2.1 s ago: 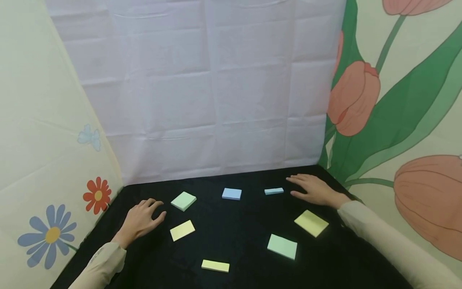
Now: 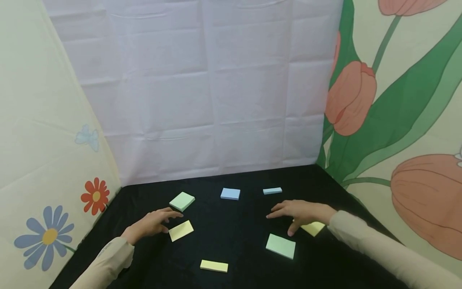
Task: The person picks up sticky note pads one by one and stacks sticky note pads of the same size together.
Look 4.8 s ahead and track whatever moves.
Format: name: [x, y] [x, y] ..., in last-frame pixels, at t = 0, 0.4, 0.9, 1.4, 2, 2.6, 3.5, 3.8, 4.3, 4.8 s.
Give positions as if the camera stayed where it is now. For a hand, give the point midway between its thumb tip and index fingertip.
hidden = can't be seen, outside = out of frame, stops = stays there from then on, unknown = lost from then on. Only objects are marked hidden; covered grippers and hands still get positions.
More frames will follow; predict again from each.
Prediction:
left hand: [184, 225] [186, 229] [190, 231] [190, 233] [189, 234] [189, 234] [190, 235] stops
right hand: [288, 227] [288, 235] [289, 242] [289, 247] stops

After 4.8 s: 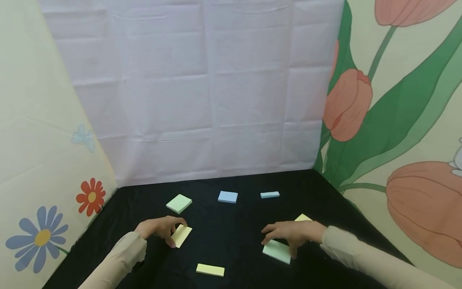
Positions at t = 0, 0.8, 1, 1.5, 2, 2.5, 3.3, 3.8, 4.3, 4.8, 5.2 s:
right hand: [287, 254] [286, 253] [287, 254] [287, 254] [286, 253] [285, 253] [287, 252] [288, 250] [285, 251] [280, 244] [279, 239]

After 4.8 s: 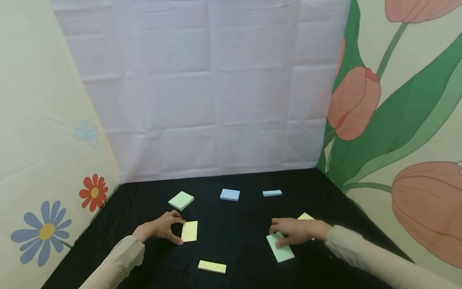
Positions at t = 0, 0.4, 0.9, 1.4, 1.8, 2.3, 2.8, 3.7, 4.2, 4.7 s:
green rectangular sticky note pad: [280, 246] [281, 247] [279, 245] [278, 243] [271, 240] [262, 234] [256, 232] [238, 228] [228, 229] [221, 230]
right hand: [282, 243] [281, 238] [278, 235] [277, 232] [272, 229] [265, 225] [258, 222] [243, 220] [233, 221] [226, 221]

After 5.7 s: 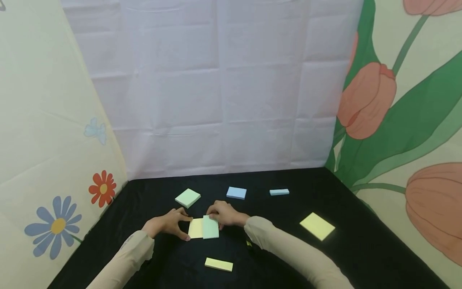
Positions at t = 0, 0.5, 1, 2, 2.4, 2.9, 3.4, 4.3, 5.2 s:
green rectangular sticky note pad: [211, 226] [205, 226] [203, 227] [200, 228] [199, 228] [197, 228] stops
right hand: [218, 218] [214, 217] [211, 224] [211, 231] stops

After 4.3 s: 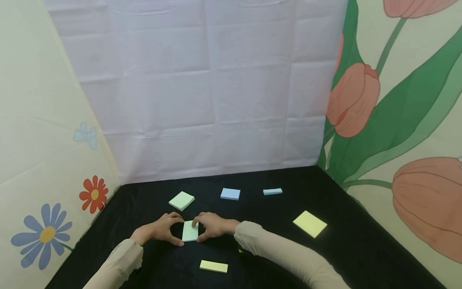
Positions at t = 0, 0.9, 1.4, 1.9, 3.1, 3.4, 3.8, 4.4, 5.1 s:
right hand: [204, 234] [204, 235] [204, 235] [206, 235] [222, 211] [225, 207] [230, 201] [237, 196] [239, 196]

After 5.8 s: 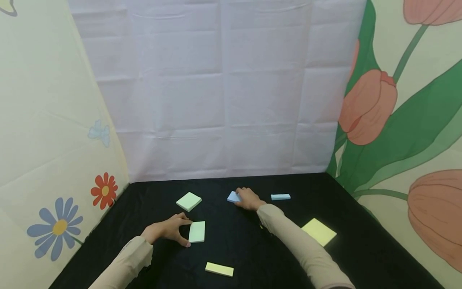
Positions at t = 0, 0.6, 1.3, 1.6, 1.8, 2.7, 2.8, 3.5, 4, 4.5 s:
blue rectangular sticky note pad: [237, 198] [237, 199] [237, 200] [237, 201] [238, 201] [242, 201] [242, 201] stops
right hand: [245, 199] [246, 199] [242, 198] [242, 198] [243, 196] [251, 192] [252, 192] [253, 193] [255, 195] [256, 195]

